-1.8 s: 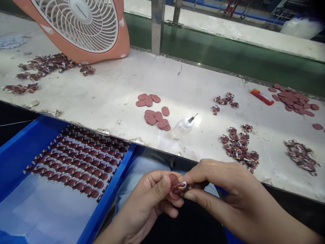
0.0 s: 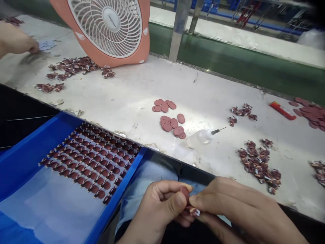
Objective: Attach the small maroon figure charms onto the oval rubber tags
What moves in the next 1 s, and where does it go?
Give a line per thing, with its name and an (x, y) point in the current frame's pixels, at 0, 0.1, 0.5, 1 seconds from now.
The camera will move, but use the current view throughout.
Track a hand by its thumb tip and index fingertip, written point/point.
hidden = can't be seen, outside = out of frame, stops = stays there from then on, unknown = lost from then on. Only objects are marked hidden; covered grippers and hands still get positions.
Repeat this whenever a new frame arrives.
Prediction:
maroon oval rubber tag: (184, 196) (185, 195) (186, 194) (176, 191)
small maroon figure charm: (193, 211) (193, 211) (195, 211) (183, 196)
left hand: (188, 195)/(191, 193) (189, 193)/(191, 193) (188, 190)/(193, 190) (171, 179)/(184, 190)

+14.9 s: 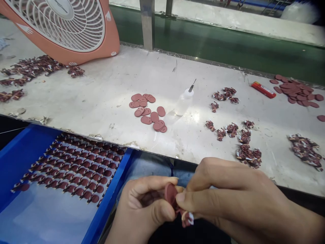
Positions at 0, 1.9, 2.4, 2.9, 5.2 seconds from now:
maroon oval rubber tag: (171, 196) (170, 219) (160, 185) (150, 184) (26, 196)
small maroon figure charm: (186, 216) hidden (165, 197) (155, 188) (15, 199)
left hand: (179, 203)/(175, 184) (174, 229)/(176, 209) (159, 184)/(167, 177) (151, 181)/(159, 176) (23, 198)/(17, 199)

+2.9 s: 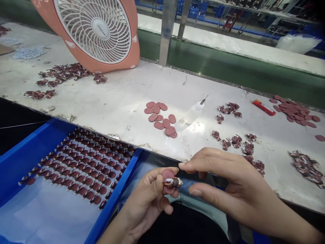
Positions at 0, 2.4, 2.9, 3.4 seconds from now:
maroon oval rubber tag: (168, 179) (32, 189) (33, 188) (5, 170)
small maroon figure charm: (174, 182) (21, 191) (23, 191) outside
left hand: (168, 177)/(173, 174) (29, 191)/(23, 191) (33, 185)/(27, 188) (88, 140)/(81, 127)

